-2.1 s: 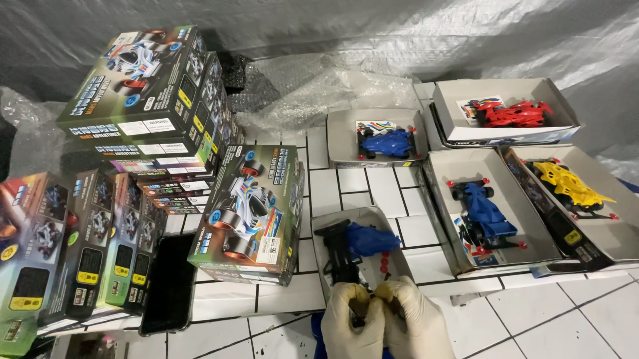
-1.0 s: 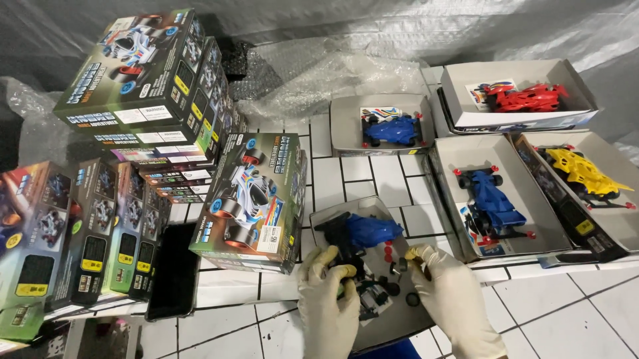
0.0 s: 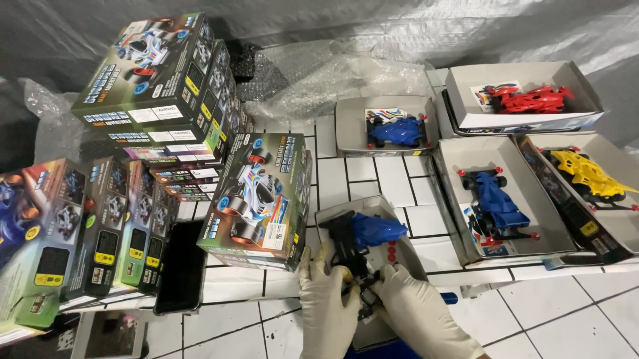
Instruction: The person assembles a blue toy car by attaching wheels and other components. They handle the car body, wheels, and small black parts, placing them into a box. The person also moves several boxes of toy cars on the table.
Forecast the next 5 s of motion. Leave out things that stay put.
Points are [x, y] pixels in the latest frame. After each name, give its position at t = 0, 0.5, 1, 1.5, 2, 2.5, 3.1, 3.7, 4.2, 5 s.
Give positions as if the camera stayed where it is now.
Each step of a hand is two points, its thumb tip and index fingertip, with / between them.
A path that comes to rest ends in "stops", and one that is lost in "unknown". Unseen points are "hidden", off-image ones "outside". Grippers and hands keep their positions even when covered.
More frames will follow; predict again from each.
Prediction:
black toy car chassis: [346, 244] [346, 244] [346, 244] [346, 244] [346, 244] [346, 244] [346, 244] [346, 244] [346, 244] [346, 226]
small toy motor: hidden hidden [364, 288] [366, 281] [364, 276] hidden hidden [387, 306] stops
left hand: [354, 286]/[348, 283] [364, 297]/[359, 285] [367, 291]/[357, 290] [368, 289]/[357, 273] [375, 281]/[370, 271] [385, 296]/[375, 303] [383, 313]/[381, 319] [368, 318]/[367, 305] [377, 315]/[360, 303] [337, 266]/[345, 264]
right hand: [383, 294]/[384, 281] [376, 296]/[392, 285] [384, 294]/[371, 279] [376, 287]/[374, 277] [375, 279]/[372, 262] [386, 297]/[386, 297] [388, 312]/[403, 313] [430, 320]/[417, 317] [408, 281]/[387, 256] [370, 253]/[369, 246]

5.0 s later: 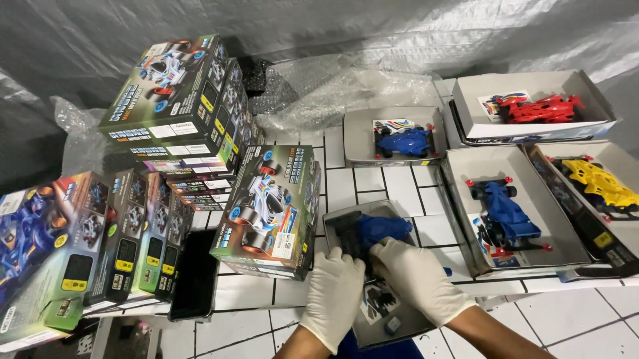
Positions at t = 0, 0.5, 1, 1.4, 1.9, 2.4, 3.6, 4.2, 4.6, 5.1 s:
small wheel with metal axle: hidden hidden [358, 252] [356, 244] [356, 249] [359, 253] [369, 280] [358, 293] [351, 300] [356, 273]
left hand: [342, 274]/[350, 272] [334, 263]/[345, 265] [358, 260]/[343, 257] [353, 250]/[346, 246] [357, 251]/[354, 248] [367, 254]/[360, 249] [390, 286]/[369, 275] [392, 293]/[368, 287] [365, 307]/[355, 293] [378, 269]/[370, 267]
right hand: [376, 262]/[374, 255] [392, 251]/[382, 236] [410, 222]/[401, 212] [414, 225]/[406, 211] [394, 238]/[401, 215] [382, 299]/[372, 277] [395, 286]/[378, 275] [400, 273]/[395, 285] [401, 280]/[375, 275] [373, 284]/[372, 262]

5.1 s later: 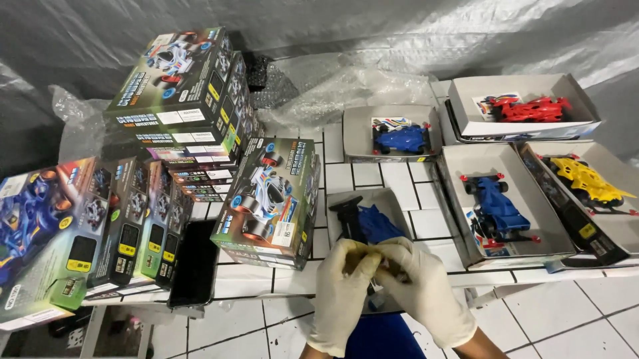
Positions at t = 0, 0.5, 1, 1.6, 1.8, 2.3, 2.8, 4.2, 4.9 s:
small black toy wheel: [391, 266] [397, 260] [391, 260] [402, 256] [405, 256] [404, 264] [394, 269] [393, 271] hidden
left hand: [378, 255]/[371, 253] [372, 250]/[368, 252] [370, 250]/[367, 253] [388, 251]/[383, 254] [381, 250]/[384, 251] [360, 271]/[349, 262] [364, 273]/[354, 266] [372, 277]/[364, 268] [364, 281]/[350, 273]
right hand: [374, 271]/[372, 249] [379, 260]/[381, 248] [379, 259]/[379, 249] [399, 260]/[395, 248] [408, 261]/[404, 248] [421, 273]/[399, 257] [407, 276]/[398, 262] [401, 277]/[398, 264] [387, 268]/[389, 262]

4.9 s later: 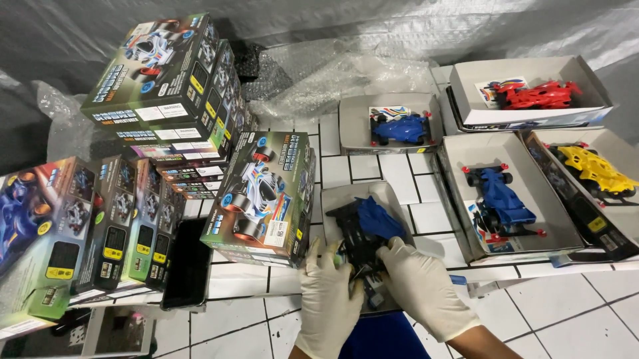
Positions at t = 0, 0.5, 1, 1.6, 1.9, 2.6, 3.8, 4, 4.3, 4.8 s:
open gray cardboard box tray: [371, 246] [371, 246] [371, 247] [371, 247] [369, 246] [371, 248] [386, 273] stops
black toy car chassis: [357, 235] [357, 235] [371, 227] [330, 234] stops
left hand: [363, 280]/[348, 272] [357, 279]/[346, 262] [359, 280]/[343, 269] [348, 265]/[342, 260] [342, 264]/[339, 259] [346, 283]/[336, 259] [345, 317]/[342, 292] [347, 317]/[341, 295] [348, 321]/[341, 307] [340, 315]/[339, 294]
right hand: [387, 265]/[389, 260] [384, 268]/[383, 259] [399, 248]/[397, 238] [407, 250]/[392, 237] [401, 262]/[384, 247] [411, 249]/[408, 231] [372, 205]/[340, 199] [361, 210]/[331, 206] [346, 211]/[335, 209] [348, 208]/[335, 210]

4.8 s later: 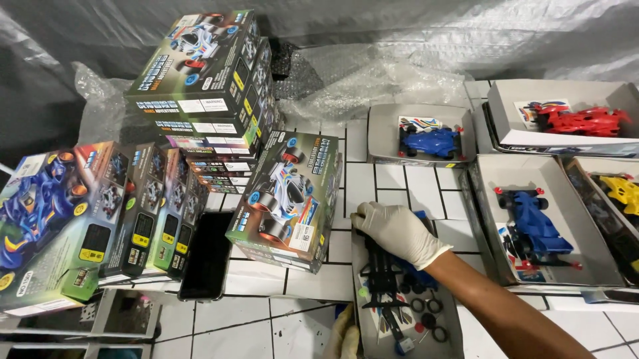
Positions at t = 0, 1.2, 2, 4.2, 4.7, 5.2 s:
open gray cardboard box tray: [404, 289] [404, 284] [404, 293] [400, 243] [403, 248] [400, 267]
left hand: [355, 326]/[354, 304] [345, 320]/[351, 291] [356, 329]/[363, 299] unknown
right hand: [372, 219]/[359, 219] [394, 202]/[365, 205] [369, 226]/[364, 206] [415, 169]/[413, 161] [410, 171]/[410, 162] [448, 137]/[441, 144]

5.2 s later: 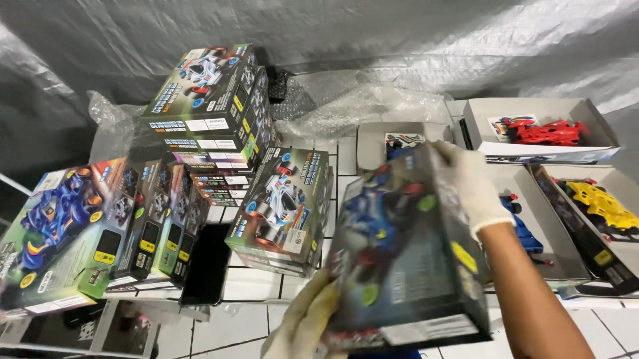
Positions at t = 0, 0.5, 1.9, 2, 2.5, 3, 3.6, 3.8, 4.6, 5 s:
open gray cardboard box tray: [393, 268] [388, 289] [386, 318] [380, 316] [382, 314] hidden hidden hidden hidden hidden
box lid with blue race car picture: [404, 244] [386, 218] [396, 250] [392, 248] [398, 248] [388, 260] [383, 255] [375, 240] [376, 239] [375, 233]
left hand: [343, 342]/[340, 287] [316, 266]/[309, 238] [355, 319]/[335, 269] [361, 326]/[335, 272] [369, 318]/[328, 273] [368, 313]/[324, 269] [394, 331]/[353, 278] [408, 304]/[376, 268] [402, 303]/[376, 271] [400, 297]/[373, 270]
right hand: [429, 148]/[424, 155] [453, 191]/[443, 173] [437, 267]/[442, 252] [431, 259]/[437, 246] [437, 254]/[444, 231] [423, 270]/[428, 246] [415, 279]/[426, 257] [409, 265]/[420, 250] [400, 294]/[402, 293] [398, 295]/[398, 298]

